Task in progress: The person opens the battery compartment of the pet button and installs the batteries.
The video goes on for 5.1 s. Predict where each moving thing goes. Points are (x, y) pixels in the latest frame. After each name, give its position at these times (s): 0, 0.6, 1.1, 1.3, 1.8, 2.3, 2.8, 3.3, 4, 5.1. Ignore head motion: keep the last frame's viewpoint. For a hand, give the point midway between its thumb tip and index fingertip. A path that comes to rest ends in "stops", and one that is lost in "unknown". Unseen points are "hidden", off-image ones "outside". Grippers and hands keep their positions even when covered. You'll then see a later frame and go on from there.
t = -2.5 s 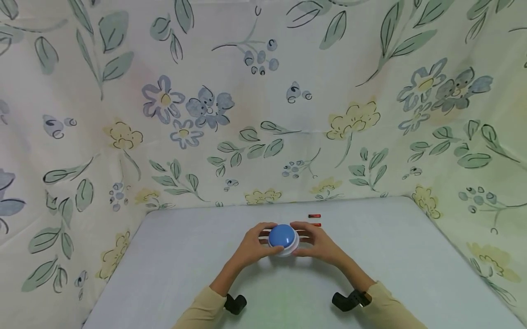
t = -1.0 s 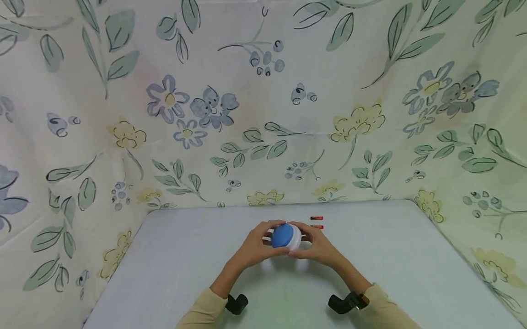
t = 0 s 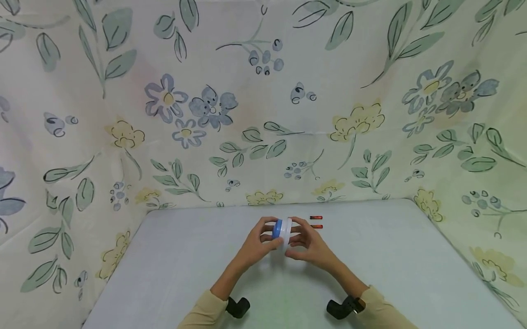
blue and white pet button: (282, 232) (284, 234) (287, 237) (286, 238) (285, 238) (286, 242) (285, 245) stops
left hand: (280, 230) (282, 230) (278, 235) (278, 237) (280, 241) (279, 245) (277, 248) (276, 248) (278, 247) (282, 245)
right hand: (287, 237) (288, 238) (288, 241) (288, 243) (287, 242) (291, 245) (292, 247) (292, 248) (290, 245) (287, 246)

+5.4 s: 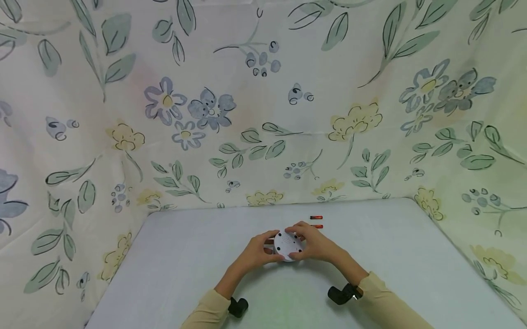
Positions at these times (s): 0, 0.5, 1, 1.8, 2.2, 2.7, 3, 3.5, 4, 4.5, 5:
white battery cover: (289, 249) (289, 249) (289, 250) (288, 250) (289, 247) (287, 244) (288, 242) (290, 240) (300, 240) (316, 244) (325, 249)
right hand: (286, 246) (286, 247) (288, 249) (286, 254) (287, 254) (290, 245) (292, 243) (295, 241) (307, 241) (321, 245) (328, 251)

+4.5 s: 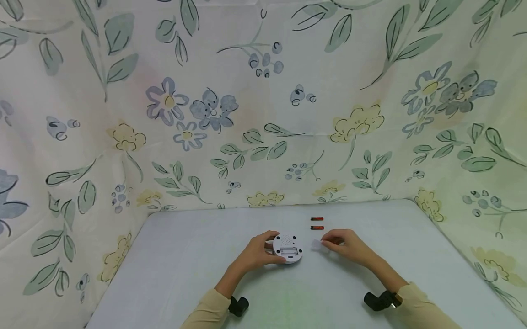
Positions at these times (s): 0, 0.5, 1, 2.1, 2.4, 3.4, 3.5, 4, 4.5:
white battery cover: (317, 245) (326, 251) (330, 262) stops
right hand: (322, 246) (329, 252) (330, 253) (331, 219) (327, 217) (319, 220) (320, 220) (325, 222) (323, 225)

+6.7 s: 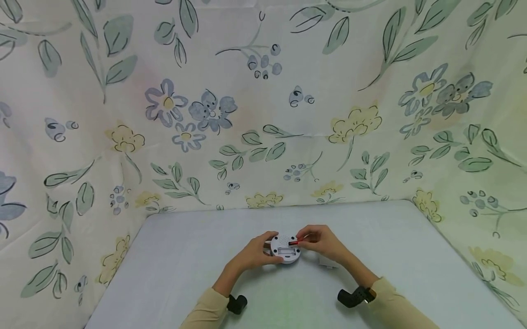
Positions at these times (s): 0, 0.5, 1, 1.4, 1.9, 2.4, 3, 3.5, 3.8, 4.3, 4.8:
red and black battery: (295, 243) (294, 247) (289, 249) stops
right hand: (298, 243) (296, 249) (291, 252) (289, 252) (292, 240) (289, 243) (287, 244) (287, 244) (290, 243) (306, 236) (318, 234)

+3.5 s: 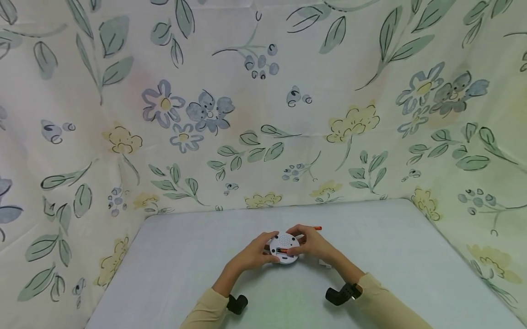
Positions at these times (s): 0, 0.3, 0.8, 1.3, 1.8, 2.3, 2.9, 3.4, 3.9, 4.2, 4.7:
right hand: (286, 244) (289, 243) (305, 236) (317, 234) (322, 231) (318, 228) (318, 233) (319, 232) (319, 229) (318, 229) (313, 232)

